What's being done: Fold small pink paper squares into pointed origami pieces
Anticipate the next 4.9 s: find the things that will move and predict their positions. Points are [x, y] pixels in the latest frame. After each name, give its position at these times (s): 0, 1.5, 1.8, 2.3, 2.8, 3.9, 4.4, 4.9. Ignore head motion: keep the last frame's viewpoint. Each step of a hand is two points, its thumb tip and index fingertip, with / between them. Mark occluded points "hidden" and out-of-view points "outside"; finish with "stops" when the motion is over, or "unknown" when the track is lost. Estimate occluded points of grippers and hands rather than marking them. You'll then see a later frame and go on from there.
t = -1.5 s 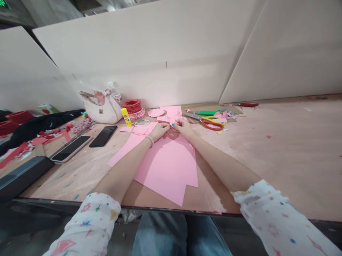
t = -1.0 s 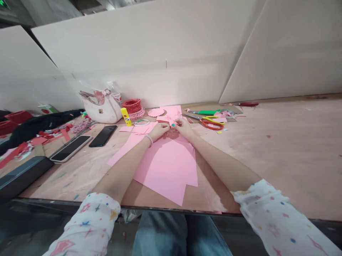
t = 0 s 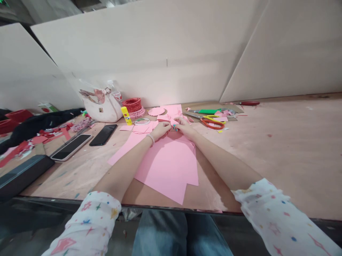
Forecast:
right hand: [175, 127]/[174, 121] [171, 123]/[175, 132] [172, 122]/[175, 130] [176, 122]/[176, 126] [174, 124]/[175, 127] [173, 127]/[174, 125] [175, 125]/[174, 122] [174, 123]/[173, 120]

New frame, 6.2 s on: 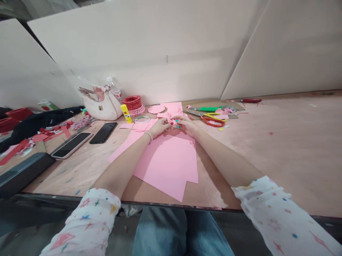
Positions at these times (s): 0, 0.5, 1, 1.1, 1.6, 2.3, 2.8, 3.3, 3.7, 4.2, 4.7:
left hand: [174, 123]/[171, 124] [173, 122]/[169, 124] [173, 120]/[171, 126] [173, 121]/[171, 126] [171, 123]/[172, 125] [169, 124]/[169, 126] [168, 124]/[168, 126] [169, 125]/[169, 129] [172, 126]/[172, 129] [170, 129]/[173, 129] [173, 127]/[174, 129]
right hand: [176, 122]/[174, 119] [175, 121]/[176, 122] [174, 121]/[175, 123] [174, 121]/[174, 124] [175, 123]/[172, 124] [173, 124]/[167, 123] [172, 126]/[164, 124] [173, 125]/[169, 123] [174, 126]/[171, 124] [171, 123]/[170, 123] [171, 123]/[173, 122]

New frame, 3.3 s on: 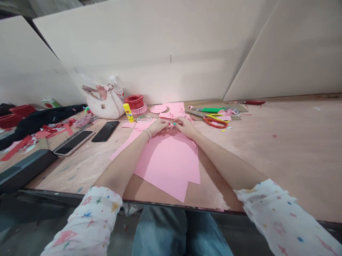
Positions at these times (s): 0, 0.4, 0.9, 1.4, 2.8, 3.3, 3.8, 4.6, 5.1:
left hand: [171, 125]/[172, 129] [175, 125]/[175, 129] [172, 129]/[175, 129] [175, 127]/[176, 129] [174, 127]/[179, 125] stops
right hand: [175, 125]/[171, 123] [176, 126]/[173, 124] [173, 123]/[173, 123] [174, 123]/[175, 122] [176, 124]/[173, 124] [175, 124]/[172, 124] [175, 124]/[173, 124] [174, 127]/[171, 124] [179, 122]/[178, 119]

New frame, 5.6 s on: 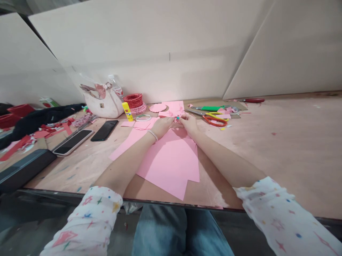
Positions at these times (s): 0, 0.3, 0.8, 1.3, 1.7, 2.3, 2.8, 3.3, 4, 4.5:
left hand: [174, 124]/[173, 121] [174, 124]/[176, 123] [175, 125]/[176, 123] [172, 122]/[174, 123] [172, 122]/[173, 120] [172, 120]/[172, 119] [173, 119]/[170, 121] [173, 119]/[169, 120] [153, 121]/[153, 119] [150, 116]/[150, 116]
right hand: [178, 118]/[180, 120] [177, 118]/[175, 120] [176, 118]/[174, 119] [175, 120]/[171, 120] [175, 121]/[170, 119] [175, 121]/[170, 120] [173, 120]/[174, 122] [177, 119]/[176, 120] [185, 117]/[183, 112] [183, 119]/[180, 116]

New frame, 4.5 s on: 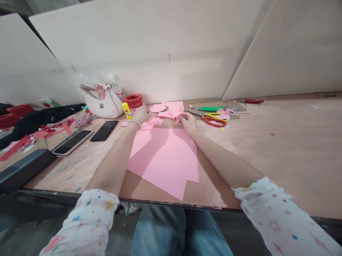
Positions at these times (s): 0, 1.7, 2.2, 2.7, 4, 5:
small pink origami paper: [150, 119] [177, 124] [177, 124] [176, 124] [175, 121] [173, 118]
left hand: [150, 116]/[150, 117] [176, 125]/[177, 126] [174, 118]/[175, 118] [173, 118]/[173, 120] stops
right hand: [182, 119]/[179, 116] [175, 118]/[177, 121] [173, 121]/[174, 123] [172, 122]/[178, 125] [177, 119]/[174, 119] [176, 118]/[177, 122]

